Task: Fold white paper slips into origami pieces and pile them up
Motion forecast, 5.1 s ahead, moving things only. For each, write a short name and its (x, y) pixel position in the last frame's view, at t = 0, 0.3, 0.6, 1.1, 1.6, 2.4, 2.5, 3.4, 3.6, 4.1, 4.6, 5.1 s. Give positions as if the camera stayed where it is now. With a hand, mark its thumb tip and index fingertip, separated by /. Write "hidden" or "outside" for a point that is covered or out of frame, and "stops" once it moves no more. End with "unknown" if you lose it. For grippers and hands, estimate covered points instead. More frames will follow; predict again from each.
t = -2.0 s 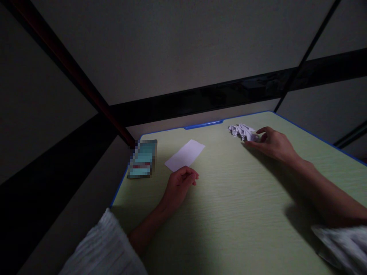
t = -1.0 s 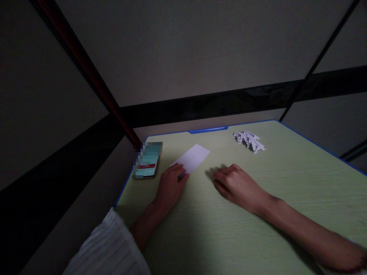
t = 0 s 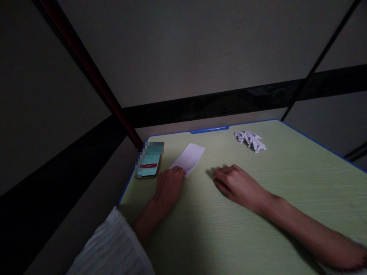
white paper slip: (189, 160) (189, 160) (190, 160) (190, 160) (189, 159) (189, 159) (189, 159) (188, 156) (193, 144) (219, 169) (202, 177) (201, 177)
left hand: (182, 173)/(184, 176) (184, 173)/(185, 176) (187, 178)/(186, 178) (186, 176)/(187, 177) (183, 175)/(188, 177) (184, 174)/(187, 176) (184, 174)/(186, 177) (182, 170)/(184, 173) (172, 165)/(173, 165) (196, 175)/(191, 162) (193, 170)/(192, 168) (197, 174)/(196, 171)
right hand: (218, 180)/(217, 184) (218, 180)/(217, 183) (217, 181)/(216, 182) (217, 181)/(215, 182) (213, 184)/(210, 181) (202, 194)/(192, 175) (202, 194)/(192, 176) (201, 193)/(192, 174) (200, 187)/(194, 166) (216, 164)/(215, 166) (217, 165)/(209, 161) (210, 183)/(206, 178)

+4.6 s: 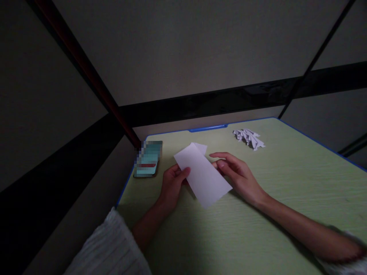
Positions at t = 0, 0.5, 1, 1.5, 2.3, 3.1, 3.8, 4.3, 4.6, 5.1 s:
white paper slip: (202, 175) (201, 175) (199, 178) (207, 172) (206, 173) (204, 173) (205, 174) (208, 176) (206, 183) (205, 183)
left hand: (192, 168)/(191, 166) (196, 172)/(195, 169) (191, 169)/(190, 168) (203, 178)/(201, 181) (197, 171)/(200, 178) (194, 171)/(194, 180) (195, 171)/(194, 181) (199, 174)/(195, 185) (199, 174)/(202, 174) (198, 175)/(202, 172)
right hand: (216, 163)/(208, 159) (209, 181)/(206, 176) (210, 195)/(205, 190) (211, 169)/(214, 176) (210, 170)/(215, 177) (210, 168)/(211, 171) (211, 167)/(213, 173) (212, 169)/(224, 172) (207, 175)/(219, 177) (207, 173)/(218, 176)

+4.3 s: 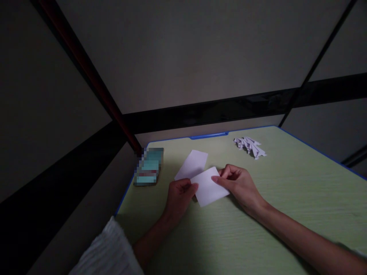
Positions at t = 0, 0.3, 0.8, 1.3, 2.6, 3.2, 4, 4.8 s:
white paper slip: (209, 186) (207, 194) (207, 194) (209, 195) (209, 191) (203, 186) (199, 178) (211, 184)
left hand: (200, 184)/(196, 195) (201, 184)/(203, 183) (200, 184)/(203, 181) (203, 187)/(203, 192) (201, 185)/(196, 193) (195, 181)/(192, 189) (190, 176)/(189, 183) (209, 193)/(207, 196)
right hand: (213, 179)/(226, 183) (208, 185)/(220, 187) (209, 183)/(220, 187) (208, 183)/(220, 186) (212, 178)/(215, 167) (211, 177)/(213, 190) (207, 186)/(208, 185) (221, 172)/(224, 182)

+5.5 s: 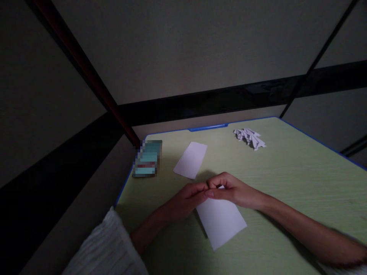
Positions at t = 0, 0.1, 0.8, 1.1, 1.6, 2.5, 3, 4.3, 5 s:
white paper slip: (220, 216) (220, 216) (227, 212) (217, 203) (215, 216) (215, 215) (212, 200) (216, 196) (203, 178)
left hand: (213, 192)/(210, 201) (213, 193)/(211, 203) (203, 188)/(197, 198) (200, 181)/(199, 192) (208, 192)/(197, 200) (205, 192)/(200, 198) (202, 182)/(200, 186) (202, 178)/(192, 191) (197, 175)/(190, 168)
right hand: (205, 192)/(220, 198) (205, 193)/(220, 197) (220, 181)/(229, 187) (210, 178)/(223, 185) (210, 191)/(217, 194) (220, 187)/(224, 191) (211, 179)/(219, 185) (213, 173)/(230, 184) (214, 165)/(211, 162)

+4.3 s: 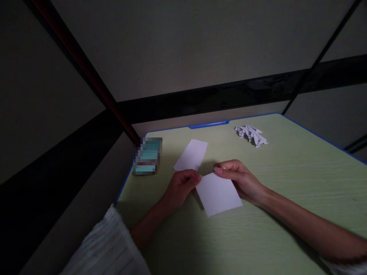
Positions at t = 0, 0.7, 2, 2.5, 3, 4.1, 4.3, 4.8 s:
white paper slip: (217, 193) (204, 176) (204, 171) (206, 169) (205, 173) stops
left hand: (203, 175)/(192, 188) (198, 172)/(191, 165) (202, 175)/(200, 169) (206, 177)/(204, 170) (206, 177)/(206, 175) (205, 176)/(205, 176) stops
right hand: (213, 170)/(231, 181) (215, 162)/(211, 159) (210, 169)/(218, 177) (210, 166)/(219, 175) (210, 168)/(216, 175) (210, 167)/(220, 176) stops

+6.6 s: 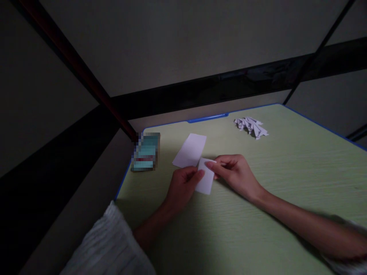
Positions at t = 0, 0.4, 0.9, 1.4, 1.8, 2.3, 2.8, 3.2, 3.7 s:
white paper slip: (205, 176) (207, 180) (205, 175) (199, 169) (198, 164) (203, 174) (204, 194) (210, 191) (208, 205)
left hand: (205, 171)/(207, 179) (204, 172)/(199, 187) (200, 168)/(199, 182) (195, 166)/(196, 177) (198, 167)/(194, 174) (200, 172)/(202, 175) (206, 181)/(199, 190) (201, 180)/(195, 188) (195, 180)/(189, 191)
right hand: (206, 164)/(215, 178) (205, 165)/(211, 178) (205, 165)/(213, 179) (203, 166)/(209, 183) (208, 160)/(212, 170) (207, 160)/(218, 170) (202, 178)/(215, 188) (210, 173)/(222, 180) (216, 198)/(229, 200)

